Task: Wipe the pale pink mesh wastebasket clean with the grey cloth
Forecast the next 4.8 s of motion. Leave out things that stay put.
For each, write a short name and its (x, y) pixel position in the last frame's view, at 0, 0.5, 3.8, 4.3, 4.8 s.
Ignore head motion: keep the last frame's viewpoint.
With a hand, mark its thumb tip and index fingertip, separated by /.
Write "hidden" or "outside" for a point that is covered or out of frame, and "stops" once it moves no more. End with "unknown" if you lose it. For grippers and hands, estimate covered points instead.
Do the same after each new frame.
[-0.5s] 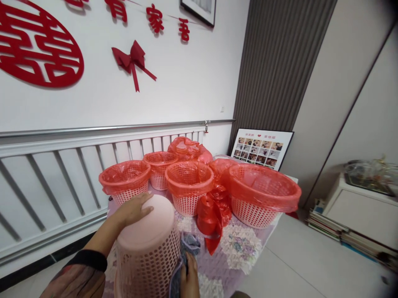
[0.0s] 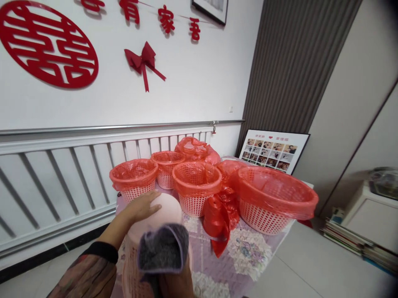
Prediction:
grey cloth: (163, 251) hidden (199, 262) (189, 246) (179, 228)

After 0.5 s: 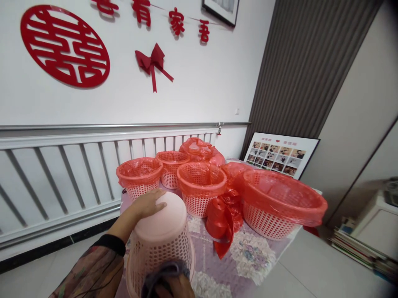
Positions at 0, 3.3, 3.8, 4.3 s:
grey cloth: hidden (201, 262) (193, 245) (183, 226)
left hand: (166, 204)/(166, 191) (165, 195)/(156, 185) (164, 206)/(162, 194) (164, 206)/(163, 194)

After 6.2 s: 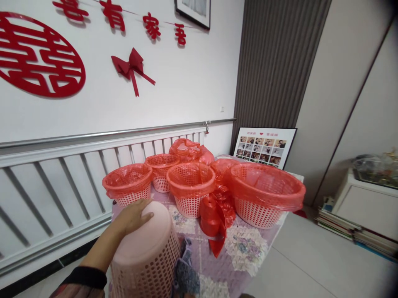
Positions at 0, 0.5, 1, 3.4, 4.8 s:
grey cloth: (185, 273) (185, 276) (184, 279) (188, 259) (153, 205)
left hand: (152, 213)/(151, 200) (152, 214)/(151, 200) (152, 213)/(150, 199) (153, 216)/(154, 201) (142, 211)/(133, 196)

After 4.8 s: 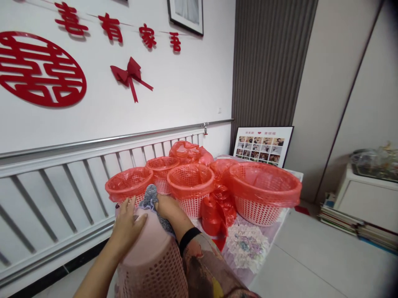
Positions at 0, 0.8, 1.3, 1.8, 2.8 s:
grey cloth: (154, 205) (178, 235) (183, 215) (199, 250) (198, 253)
pale pink mesh wastebasket: (151, 255) (160, 251) stops
left hand: (144, 212)/(135, 197) (158, 211)/(158, 206) (158, 211)/(157, 204) stops
right hand: (156, 204)/(155, 201) (176, 214)/(173, 211) (178, 203)/(172, 207) (194, 244)/(191, 245) (196, 253)/(194, 258)

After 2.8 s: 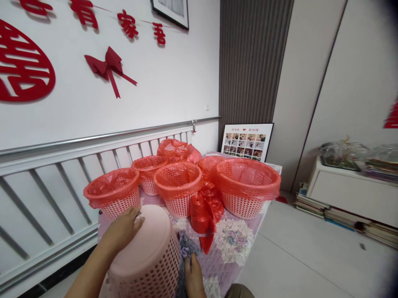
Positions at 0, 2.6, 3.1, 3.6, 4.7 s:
grey cloth: (186, 252) hidden (166, 242) (186, 260) (160, 208)

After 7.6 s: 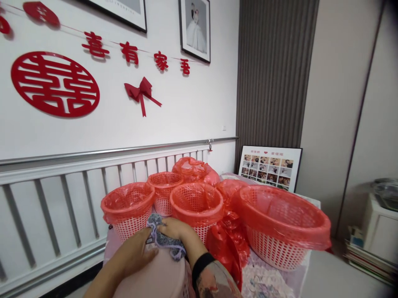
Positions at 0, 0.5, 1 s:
pale pink mesh wastebasket: (157, 275) (154, 282) (155, 284)
left hand: (154, 249)/(158, 236) (156, 245)/(157, 240) (155, 239)/(156, 230)

